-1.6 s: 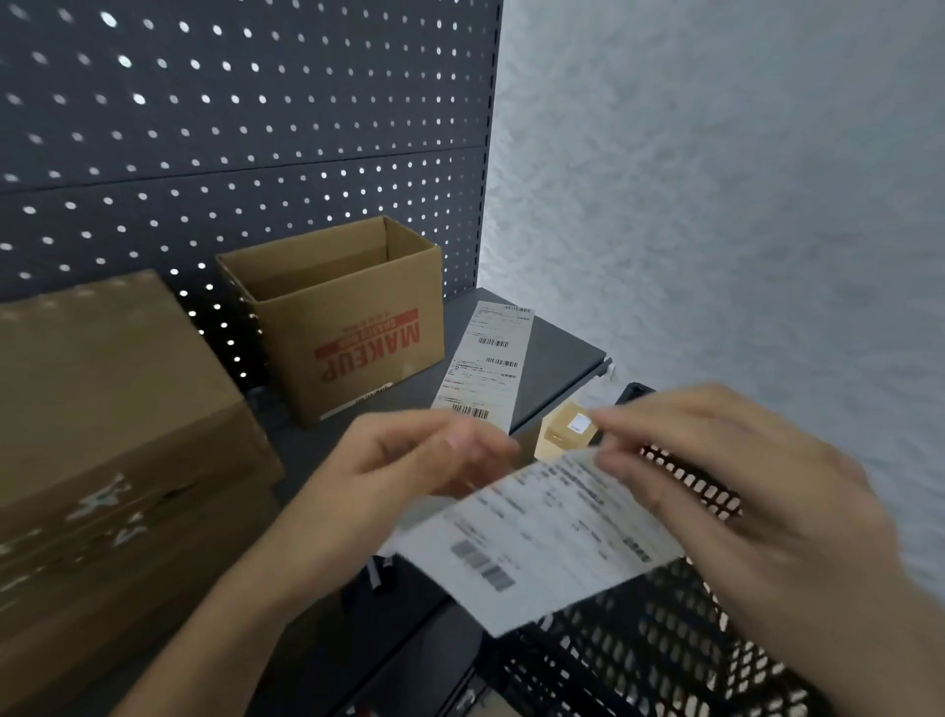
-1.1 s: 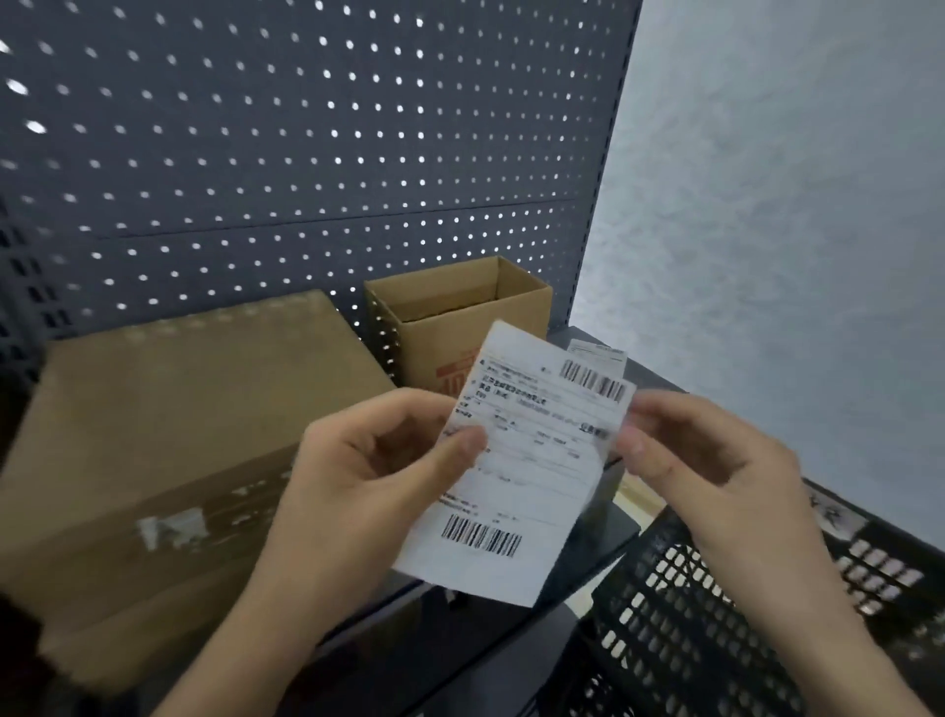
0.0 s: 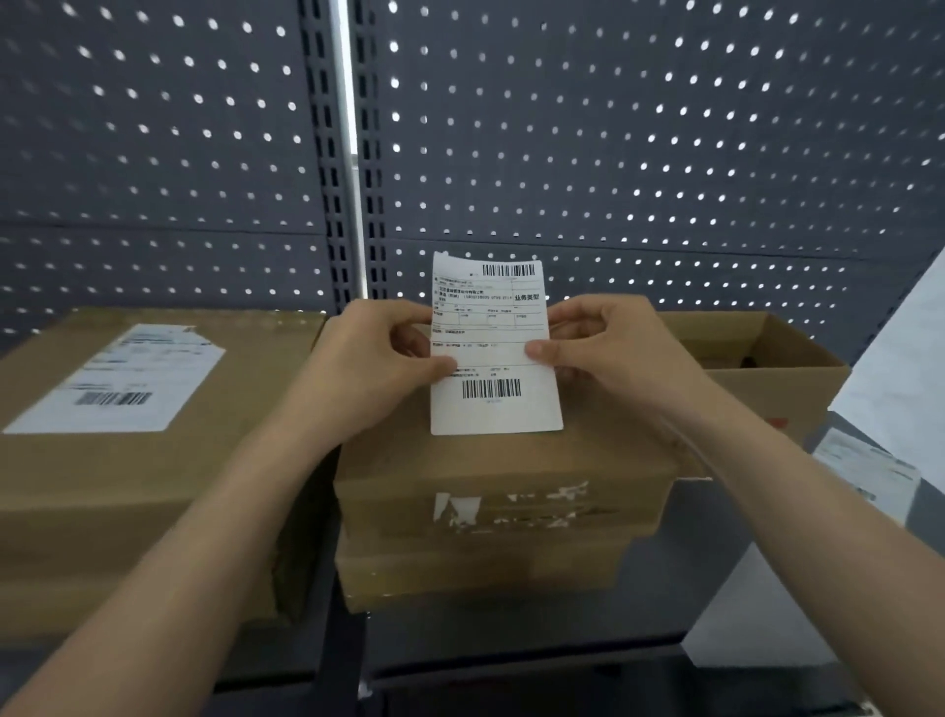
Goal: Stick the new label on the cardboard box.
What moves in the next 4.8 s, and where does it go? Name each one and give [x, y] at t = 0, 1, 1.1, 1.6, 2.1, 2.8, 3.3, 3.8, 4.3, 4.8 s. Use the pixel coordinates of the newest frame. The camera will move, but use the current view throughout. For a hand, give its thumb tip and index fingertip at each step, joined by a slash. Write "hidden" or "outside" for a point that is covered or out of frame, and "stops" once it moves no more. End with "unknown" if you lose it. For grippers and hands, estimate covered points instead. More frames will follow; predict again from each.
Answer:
new white shipping label: [493, 344] [490, 354] [491, 354] [488, 381] [490, 380] [489, 385] [488, 379] [483, 383] [492, 380] [496, 378]
left hand: [459, 362]/[468, 323] [463, 387]/[472, 340] [464, 388]/[470, 352] [477, 411]/[451, 331] [477, 381]/[462, 336] [486, 361]/[467, 323] [485, 356]/[464, 316] [484, 393]/[453, 341] [429, 368]/[411, 340] [418, 385]/[413, 379]
right hand: [524, 350]/[533, 330] [522, 365]/[527, 333] [520, 365]/[526, 325] [512, 415]/[516, 337] [510, 383]/[498, 346] [492, 368]/[478, 331] [490, 354]/[483, 319] [502, 397]/[497, 349] [580, 365]/[590, 358] [588, 384]/[579, 386]

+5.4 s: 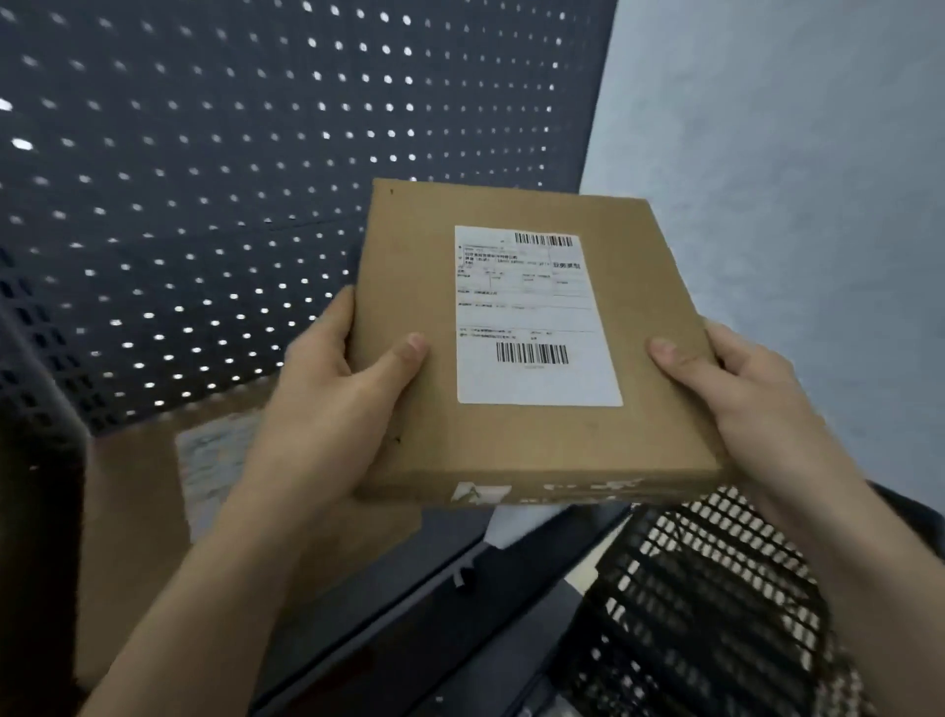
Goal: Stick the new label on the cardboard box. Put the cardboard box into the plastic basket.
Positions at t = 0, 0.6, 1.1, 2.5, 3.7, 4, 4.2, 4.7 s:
new white shipping label: [530, 313] [863, 498] [793, 558] [740, 616] hidden hidden hidden hidden
flat cardboard box with torn sticker marks: [534, 340] [853, 515] [792, 572] [737, 623] hidden hidden hidden hidden
left hand: [420, 323]/[410, 287] [776, 469]/[778, 431] [739, 536]/[728, 499] [696, 588]/[689, 570] [417, 497]/[387, 464] [261, 554]/[230, 530] [226, 540]/[207, 519] [235, 476]/[213, 446]
right hand: [657, 339]/[636, 327] outside [870, 616]/[897, 611] [798, 650]/[825, 653] [567, 447]/[549, 403] [394, 483]/[384, 451] [348, 482]/[343, 459] [293, 428]/[296, 429]

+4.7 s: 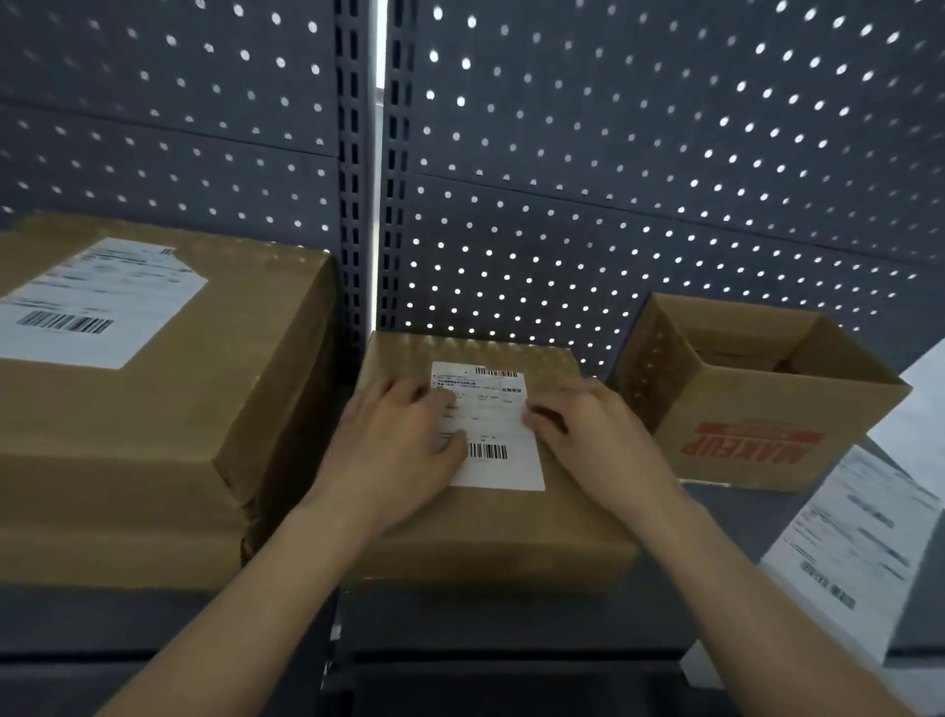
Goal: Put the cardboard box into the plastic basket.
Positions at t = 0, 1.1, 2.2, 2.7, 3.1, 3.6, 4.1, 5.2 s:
left hand: [466, 427]/[455, 386] [473, 410]/[458, 372] stops
right hand: [529, 408]/[525, 408] [536, 370]/[518, 364] [532, 368]/[511, 356] [531, 359]/[518, 364] [529, 372]/[507, 370] [529, 366]/[508, 352] [515, 361]/[514, 367] [515, 363]/[514, 373]

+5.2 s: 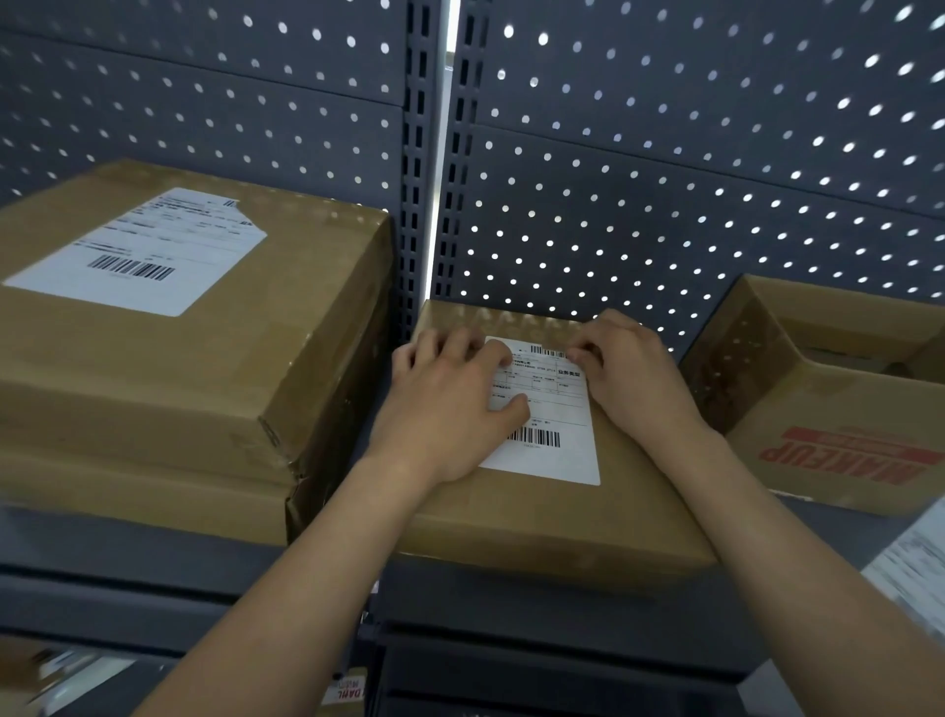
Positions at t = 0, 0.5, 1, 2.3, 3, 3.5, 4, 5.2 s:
small curled strip of label paper: hidden hidden hidden hidden hidden [581, 365] [592, 355] [603, 386]
right hand: [575, 343]/[574, 354] [582, 350]/[572, 350] [566, 353]/[560, 352] [604, 354]/[585, 364] [576, 358]/[568, 348] [585, 362]/[579, 364] [581, 365]/[586, 360] [582, 374]/[595, 366]

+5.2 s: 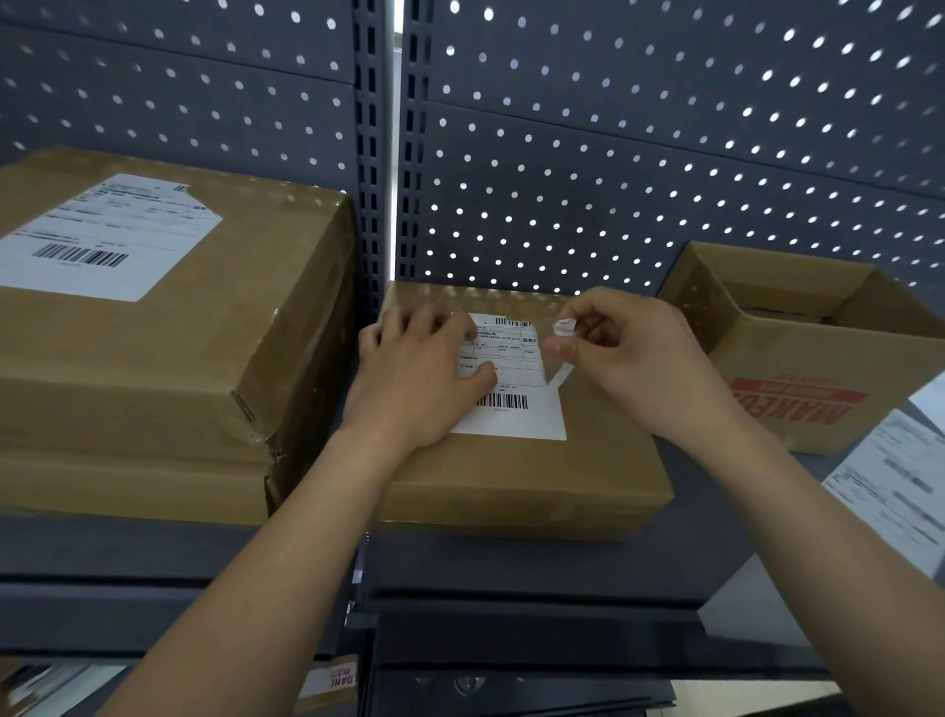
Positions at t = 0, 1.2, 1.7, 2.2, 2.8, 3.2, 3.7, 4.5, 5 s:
small curled strip of label paper: [564, 349] [561, 351] [608, 377] [637, 381] hidden hidden hidden hidden hidden
left hand: [492, 359]/[476, 326] [484, 359]/[474, 335] [441, 388]/[440, 344] [453, 389]/[450, 344] stops
right hand: [545, 339]/[556, 331] [564, 337]/[567, 333] [607, 357]/[599, 359] [599, 377]/[598, 382] [578, 432]/[576, 436] [584, 430]/[568, 428] [583, 426]/[585, 431] [576, 424]/[564, 433] [534, 397]/[526, 404]

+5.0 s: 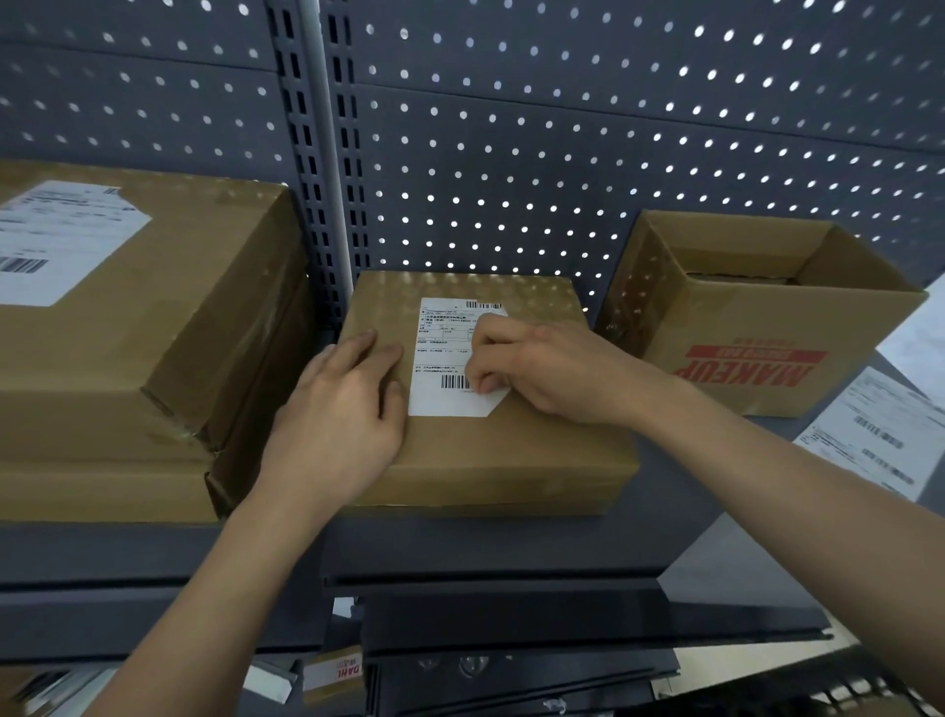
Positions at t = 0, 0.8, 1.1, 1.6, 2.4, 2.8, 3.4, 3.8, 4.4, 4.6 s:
old white shipping label: [458, 356] [461, 356] [458, 358] [457, 357] [457, 355] [451, 355] [435, 359] [430, 347] stops
right hand: [486, 378]/[479, 385] [505, 382]/[496, 383] [511, 373]/[501, 385] [506, 369]/[499, 381] [505, 370]/[483, 377] [473, 356]/[464, 363] [425, 335]/[428, 347] [435, 303]/[434, 320] [454, 312]/[402, 335] [437, 367]/[396, 340]

